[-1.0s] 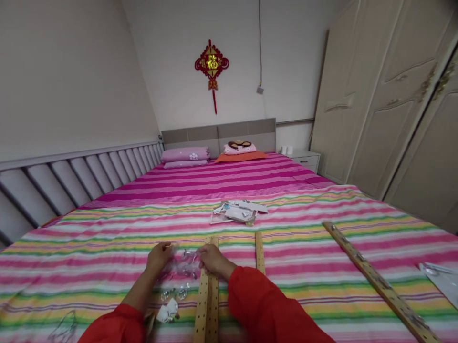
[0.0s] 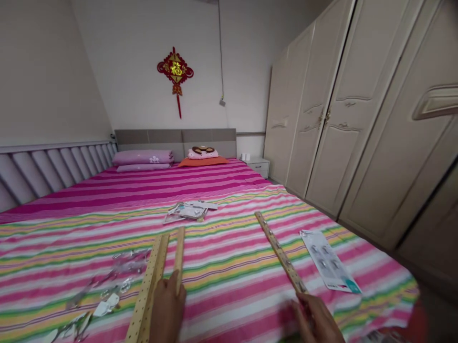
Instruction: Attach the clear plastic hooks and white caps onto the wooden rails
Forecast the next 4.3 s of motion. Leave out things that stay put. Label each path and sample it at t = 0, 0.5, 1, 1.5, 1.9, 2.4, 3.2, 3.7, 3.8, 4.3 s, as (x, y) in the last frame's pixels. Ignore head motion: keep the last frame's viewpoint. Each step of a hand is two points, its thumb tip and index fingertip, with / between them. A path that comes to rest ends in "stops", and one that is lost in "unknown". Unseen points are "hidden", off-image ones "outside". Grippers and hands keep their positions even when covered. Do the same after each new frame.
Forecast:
perforated wooden rail: (177, 272) (172, 274) (168, 288) stops
perforated wooden rail: (283, 259) (284, 261) (231, 283) (215, 294) (215, 293) (216, 294) (216, 287) (214, 280) (214, 278) (212, 260)
clear plastic hooks: hidden hidden hidden hidden hidden hidden hidden (215, 280) (213, 283) (170, 267)
clear plastic hooks: hidden hidden hidden hidden outside (239, 341) (229, 298) (225, 278) (224, 274) (221, 259)
left hand: (180, 283)/(180, 272) (174, 288)/(171, 277) (190, 314)/(190, 293) outside/(210, 334) outside/(220, 324) outside/(212, 326) (216, 291)/(211, 291) (216, 285)/(213, 294) (214, 280)/(208, 289) (168, 254)/(169, 268)
right hand: (298, 306)/(299, 294) (301, 298)/(304, 291) (247, 331)/(249, 318) (237, 339)/(232, 340) outside (232, 325)/(233, 316) (223, 296)/(227, 297) (209, 271)/(216, 269) (212, 270)/(217, 271) (217, 254)/(217, 257)

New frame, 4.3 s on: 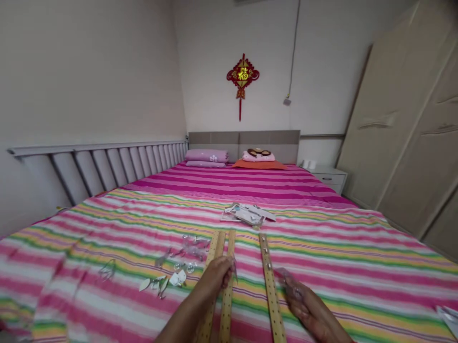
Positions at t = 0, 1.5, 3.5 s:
clear plastic hooks: (233, 269) (167, 246) (187, 244)
left hand: (231, 254)/(230, 269) (165, 237)/(171, 233) (248, 229)/(244, 231)

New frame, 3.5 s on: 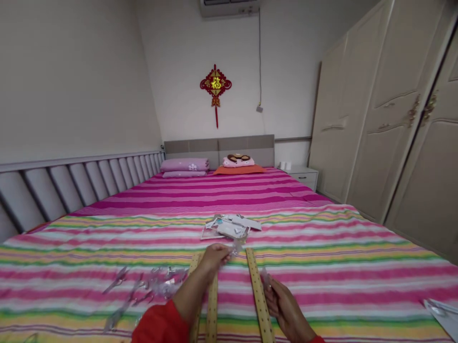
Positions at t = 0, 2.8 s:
perforated wooden rail: (213, 307) outside
perforated wooden rail: (259, 297) outside
perforated wooden rail: (195, 267) outside
right hand: (267, 274)/(271, 293) outside

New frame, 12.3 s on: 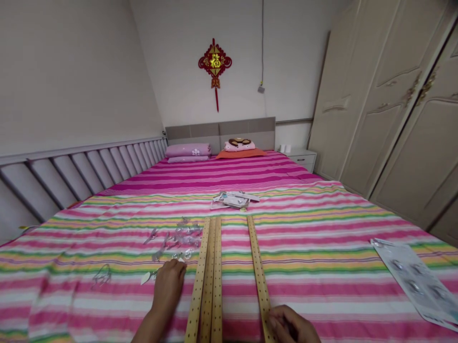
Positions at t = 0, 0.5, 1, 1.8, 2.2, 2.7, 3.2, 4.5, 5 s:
white plastic hook cap: hidden hidden (177, 263) (240, 270) (251, 266) (257, 266) (277, 266) (279, 327) (279, 329)
clear plastic hook: hidden hidden hidden (239, 272) (243, 276) (248, 281) (242, 281) (239, 275) (238, 280)
left hand: (183, 267)/(187, 270) (185, 264)/(186, 269) (184, 249)/(183, 253) (245, 259)/(243, 263) (235, 274)/(238, 260) (250, 277)/(247, 286) (240, 285)/(239, 298) (234, 276)/(237, 277) (253, 305)/(253, 303)

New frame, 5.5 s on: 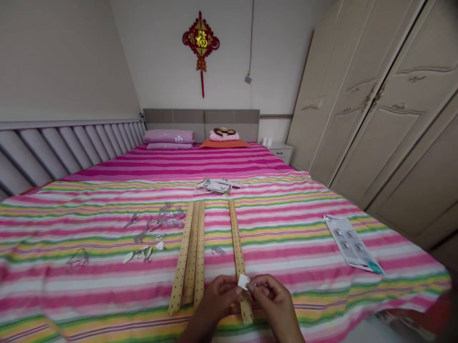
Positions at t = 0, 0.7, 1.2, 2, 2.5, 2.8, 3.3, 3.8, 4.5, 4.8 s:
white plastic hook cap: (244, 282) (249, 286) (247, 292) (245, 292) (246, 293) (246, 293) (245, 297) (244, 295) (243, 292) hidden
white plastic hook cap: (160, 246) (160, 246) (160, 246) (160, 246) (160, 246) (160, 246) (160, 246) (159, 246) (181, 247) (219, 254)
left hand: (241, 283)/(237, 283) (242, 285)/(238, 289) (245, 288)/(241, 296) (241, 288)/(237, 294) (243, 289)/(235, 293) (244, 284)/(237, 290) (242, 284)/(236, 286) (163, 250)/(169, 246) (177, 239)/(176, 241) (216, 245)/(215, 249)
right hand: (249, 284)/(252, 287) (254, 289)/(254, 292) (249, 306)/(246, 303) (247, 306)/(243, 305) (247, 306)/(244, 307) unknown

